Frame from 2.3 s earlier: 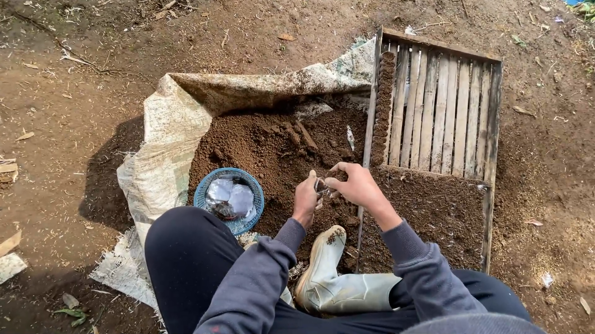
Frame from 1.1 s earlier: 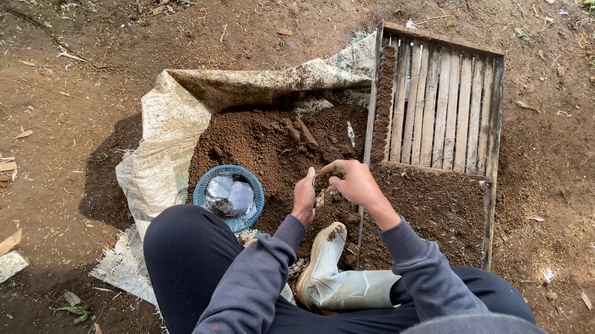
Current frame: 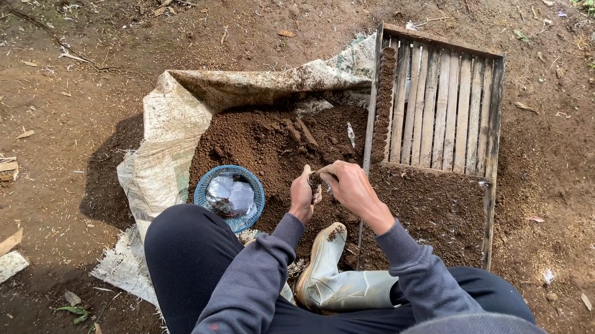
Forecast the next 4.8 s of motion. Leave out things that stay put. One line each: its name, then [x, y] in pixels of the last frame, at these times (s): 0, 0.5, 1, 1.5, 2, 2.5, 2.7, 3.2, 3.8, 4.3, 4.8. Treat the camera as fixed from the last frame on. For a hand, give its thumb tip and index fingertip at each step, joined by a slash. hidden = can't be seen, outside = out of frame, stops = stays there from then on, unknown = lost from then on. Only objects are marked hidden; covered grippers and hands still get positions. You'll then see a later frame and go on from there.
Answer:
small soil-filled plastic seedling bag: [314, 180] [314, 180] [317, 180] [322, 187] stops
left hand: [307, 164]/[315, 181] [308, 164]/[320, 178] [310, 163]/[321, 176] [316, 168]/[331, 183] [318, 169]/[330, 183] [319, 168]/[328, 180] [319, 167]/[329, 180] [317, 166]/[329, 178] [314, 166]/[331, 182] stops
right hand: [324, 177]/[321, 178] [317, 188]/[320, 182] [323, 187]/[323, 183] [322, 197]/[321, 194] [327, 189]/[328, 189] [337, 181]/[334, 183] [336, 185]/[332, 184] [333, 187]/[332, 184] [334, 201]/[327, 200] stops

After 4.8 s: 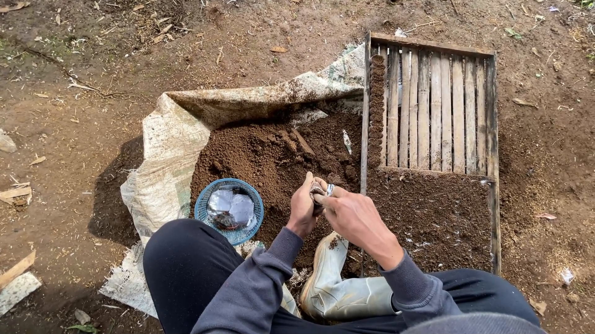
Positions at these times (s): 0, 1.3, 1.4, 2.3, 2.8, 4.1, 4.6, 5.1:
small soil-filled plastic seedling bag: [317, 193] [324, 194] [325, 195] [318, 187] [304, 182] [314, 187] stops
left hand: [309, 172]/[327, 189] [315, 172]/[331, 190] [320, 173]/[330, 192] [310, 169]/[325, 187] [295, 163]/[303, 185] [306, 167]/[317, 187] [307, 168]/[316, 186] [303, 165]/[313, 182]
right hand: [330, 210]/[323, 209] [329, 189]/[326, 186] [332, 187]/[328, 186] [331, 193]/[327, 193] [314, 231]/[321, 210] [321, 185]/[320, 180] [317, 187]/[314, 182] [330, 185]/[314, 174]

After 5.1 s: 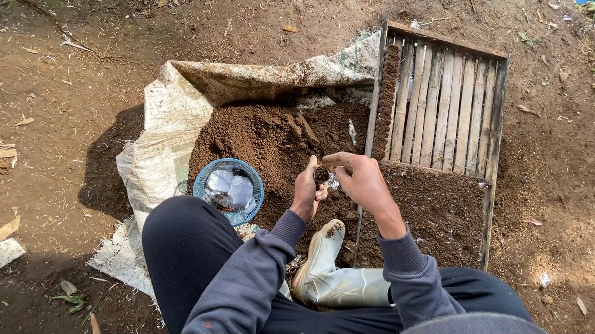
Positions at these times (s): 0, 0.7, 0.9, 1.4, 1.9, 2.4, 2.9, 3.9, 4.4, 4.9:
small soil-filled plastic seedling bag: [321, 174] [319, 175] [318, 172] [319, 174] [319, 176] [312, 169] [305, 168] [313, 173] stops
left hand: [312, 152]/[321, 170] [311, 158]/[319, 173] [311, 156]/[319, 172] [314, 155]/[320, 173] [312, 154]/[320, 171] [300, 148]/[314, 167] [291, 147]/[306, 165] [302, 152]/[311, 169] [307, 154]/[318, 169] [306, 153]/[313, 172]
right hand: [340, 175]/[324, 162] [334, 184]/[322, 180] [339, 180]/[327, 176] [338, 181]/[324, 176] [334, 187]/[321, 183] [304, 226]/[307, 217] [307, 201]/[311, 201] [329, 181]/[317, 178] [334, 180]/[320, 175] [338, 175]/[324, 172]

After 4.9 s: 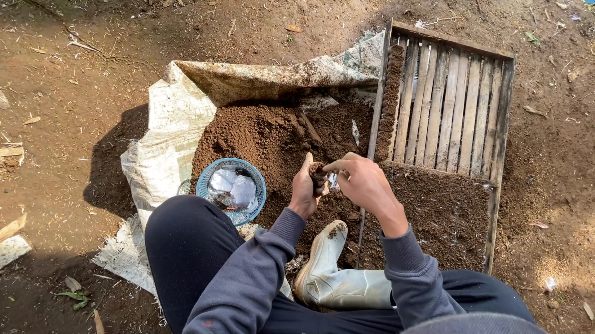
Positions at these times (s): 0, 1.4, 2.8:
small soil-filled plastic seedling bag: [317, 173] [320, 175] [334, 166]
left hand: [310, 154]/[316, 172] [314, 151]/[326, 161] [328, 164]/[334, 160]
right hand: [341, 176]/[327, 172] [320, 161]/[319, 158] [334, 167]/[334, 163]

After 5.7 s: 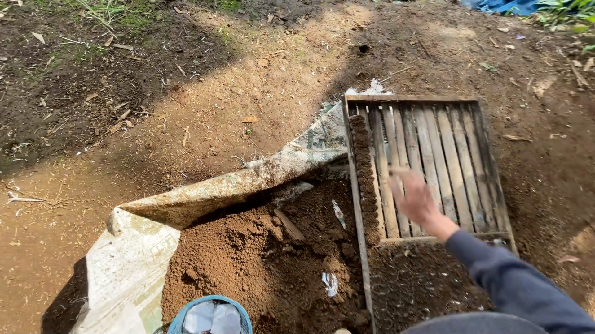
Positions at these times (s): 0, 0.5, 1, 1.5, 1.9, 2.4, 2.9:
small empty clear plastic bag: [330, 284] [330, 284] [330, 284] [334, 308] [351, 322] outside outside

